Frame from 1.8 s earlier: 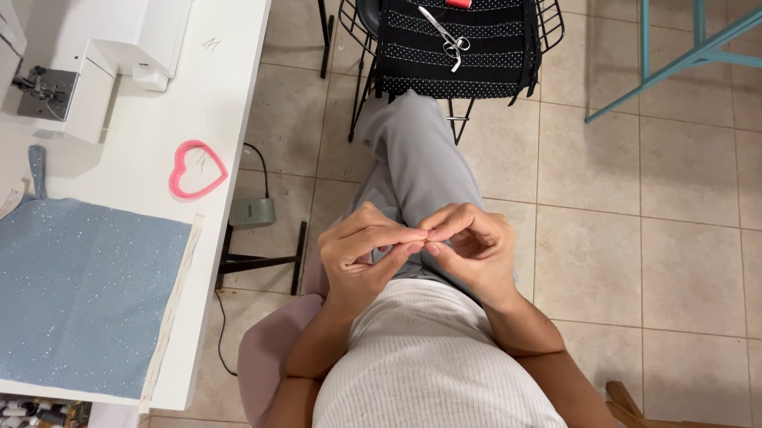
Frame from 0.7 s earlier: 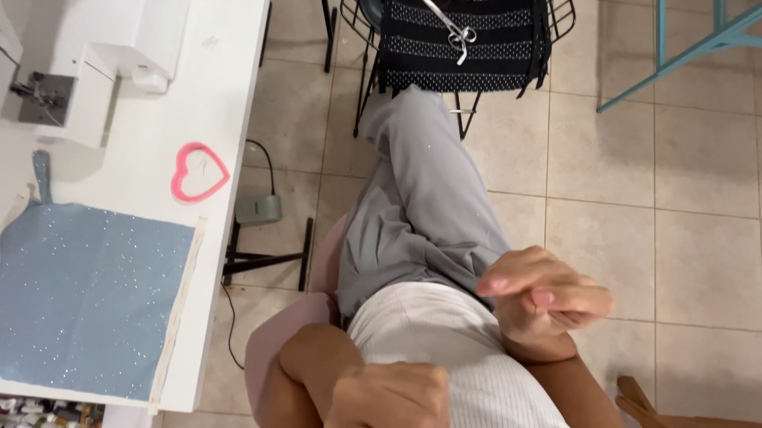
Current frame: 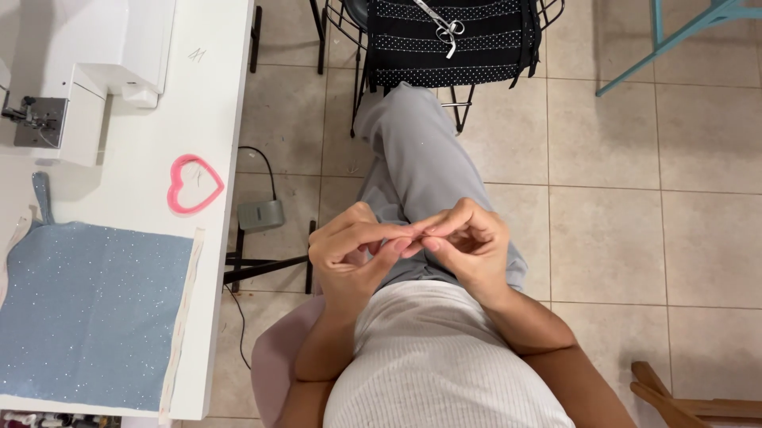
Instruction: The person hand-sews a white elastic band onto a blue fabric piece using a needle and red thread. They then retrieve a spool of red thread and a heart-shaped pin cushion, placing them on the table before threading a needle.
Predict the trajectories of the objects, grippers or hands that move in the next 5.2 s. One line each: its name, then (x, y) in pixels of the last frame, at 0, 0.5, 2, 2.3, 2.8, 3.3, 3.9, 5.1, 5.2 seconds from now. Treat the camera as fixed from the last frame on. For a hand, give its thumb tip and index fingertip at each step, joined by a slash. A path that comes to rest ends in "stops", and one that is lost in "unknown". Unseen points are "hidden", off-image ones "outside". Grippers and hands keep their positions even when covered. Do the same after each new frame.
sewing needle: (423, 237) (424, 239) (426, 241) (427, 240) (426, 221) (577, 161) hidden (495, 180) (496, 180)
length of red thread: (416, 238) (418, 239) (423, 241) (425, 239) (415, 221) (408, 186) (435, 200) (487, 199) (489, 204)
left hand: (411, 238)/(411, 229) (412, 238)/(411, 231) (422, 241)/(418, 233) (424, 240)/(421, 231) (382, 212)/(387, 213) (274, 182)/(275, 182) (389, 180)/(390, 181) (306, 189)/(306, 182) (291, 199)/(288, 191)
right hand: (425, 242)/(436, 237) (425, 246)/(434, 241) (426, 247)/(434, 242) (427, 244)/(435, 239) (436, 220)/(442, 220) (567, 166)/(567, 171) (507, 191)/(510, 188) (498, 178)/(497, 181) (500, 178)/(499, 181)

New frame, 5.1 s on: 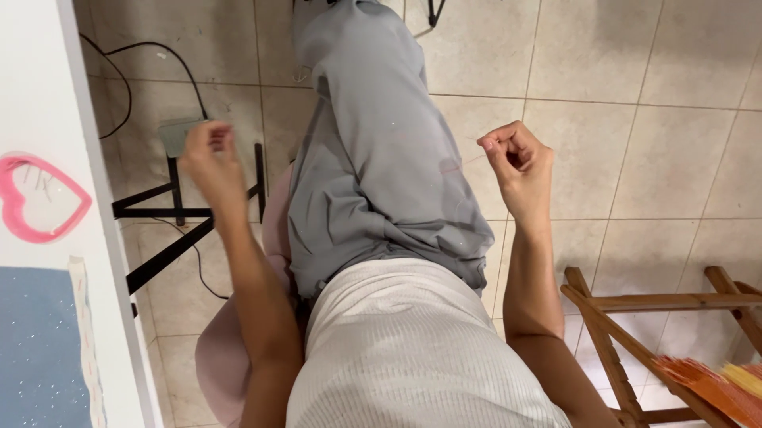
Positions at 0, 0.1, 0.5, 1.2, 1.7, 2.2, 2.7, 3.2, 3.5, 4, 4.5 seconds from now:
sewing needle: (480, 141) (481, 143) (485, 153) (471, 163) (517, 152) (528, 164) (539, 176) (538, 189) (525, 197) (535, 199) (581, 195)
length of red thread: (467, 162) (467, 166) (466, 176) (467, 170) (412, 143) (411, 155) (411, 167) (510, 182) (516, 195) (488, 190) (484, 189)
left hand: (232, 133)/(230, 127) (214, 142)/(208, 135) (201, 171)/(203, 162) (452, 153)/(455, 154) (312, 135)/(312, 139) (276, 153)/(275, 149) (278, 156)/(279, 152) (352, 151)/(351, 142) (523, 214)/(527, 177) (449, 180)/(450, 183) (393, 179)/(393, 188)
right hand: (484, 139)/(482, 143) (486, 140)/(484, 144) (490, 152)/(490, 157) (478, 164)/(477, 166) (519, 152)/(519, 151) (514, 187)/(512, 167) (540, 181)/(544, 173) (542, 194)/(559, 180) (530, 204)/(548, 186) (536, 201)/(540, 199) (589, 191)/(586, 196)

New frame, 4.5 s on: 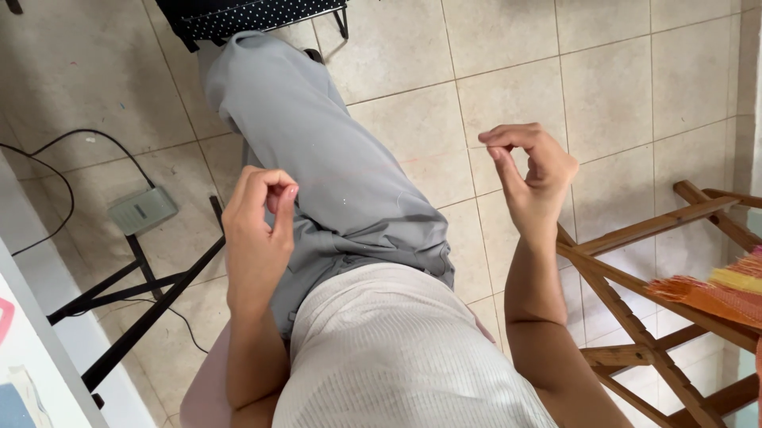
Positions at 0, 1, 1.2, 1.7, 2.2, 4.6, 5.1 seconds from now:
sewing needle: (482, 144) (498, 103) (513, 97) hidden hidden hidden hidden
length of red thread: (387, 165) (332, 156) (373, 142) (384, 150) hidden (342, 180) (357, 182)
left hand: (292, 182)/(295, 191) (219, 196)/(215, 198) (251, 170)/(243, 172) (237, 166)/(240, 169) (254, 144)/(257, 135) (268, 189)/(265, 185) (284, 194)/(281, 188)
right hand: (488, 138)/(487, 144) (500, 108)/(490, 110) (517, 101)/(510, 103) (553, 115)/(547, 116) (584, 120)/(582, 119) unknown

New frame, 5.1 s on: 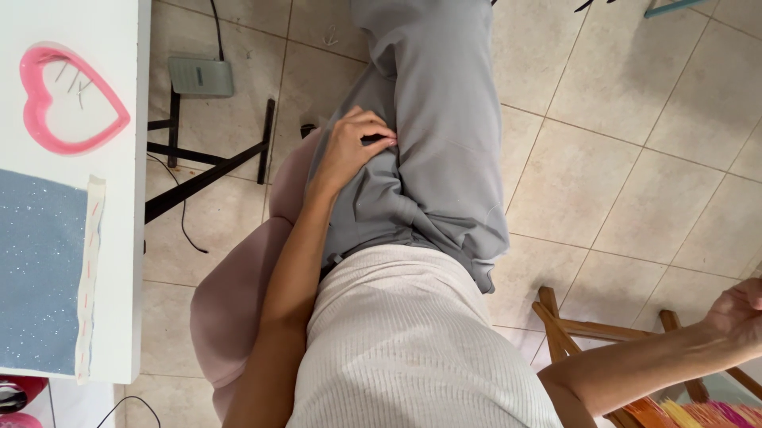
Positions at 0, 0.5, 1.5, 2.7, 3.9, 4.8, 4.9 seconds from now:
length of red thread: (464, 172) (443, 143) (393, 137) (372, 90) (405, 172) (423, 237) (450, 197)
left hand: (392, 143)/(394, 136) (346, 108)/(343, 106) (318, 57)/(333, 27) (364, 73)/(371, 78) (409, 143)/(401, 172) (416, 217)/(382, 252) (437, 189)/(393, 218)

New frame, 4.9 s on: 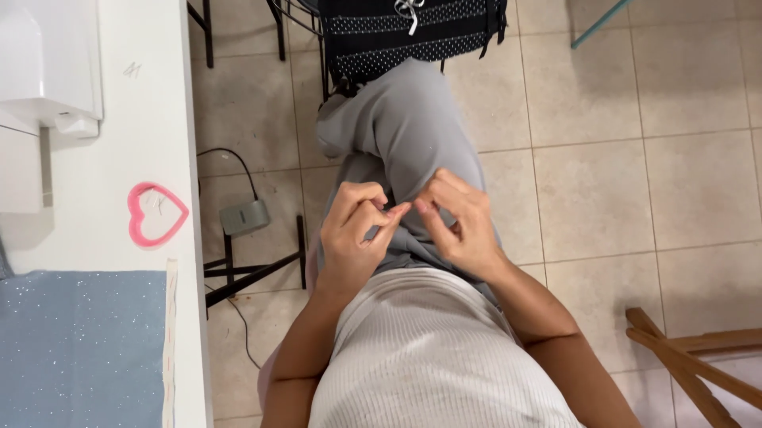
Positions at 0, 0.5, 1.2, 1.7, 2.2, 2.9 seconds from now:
length of red thread: (414, 202) (419, 122) (415, 98) (399, 67) (388, 46) hidden
black fabric with white dotted stripes: (412, 31) (412, 31) (412, 31) (412, 31) outside outside
silver scissors: (408, 7) (408, 7) (408, 7) outside outside hidden
left hand: (401, 200)/(382, 230) (397, 119)/(382, 142) (249, 131)/(246, 144) (320, 62)/(309, 53) (343, 31)/(336, 37) outside
right hand: (418, 202)/(423, 217) (437, 115)/(437, 141) (570, 64)/(565, 62) (396, 19)/(404, 1) outside (664, 84)/(664, 64)

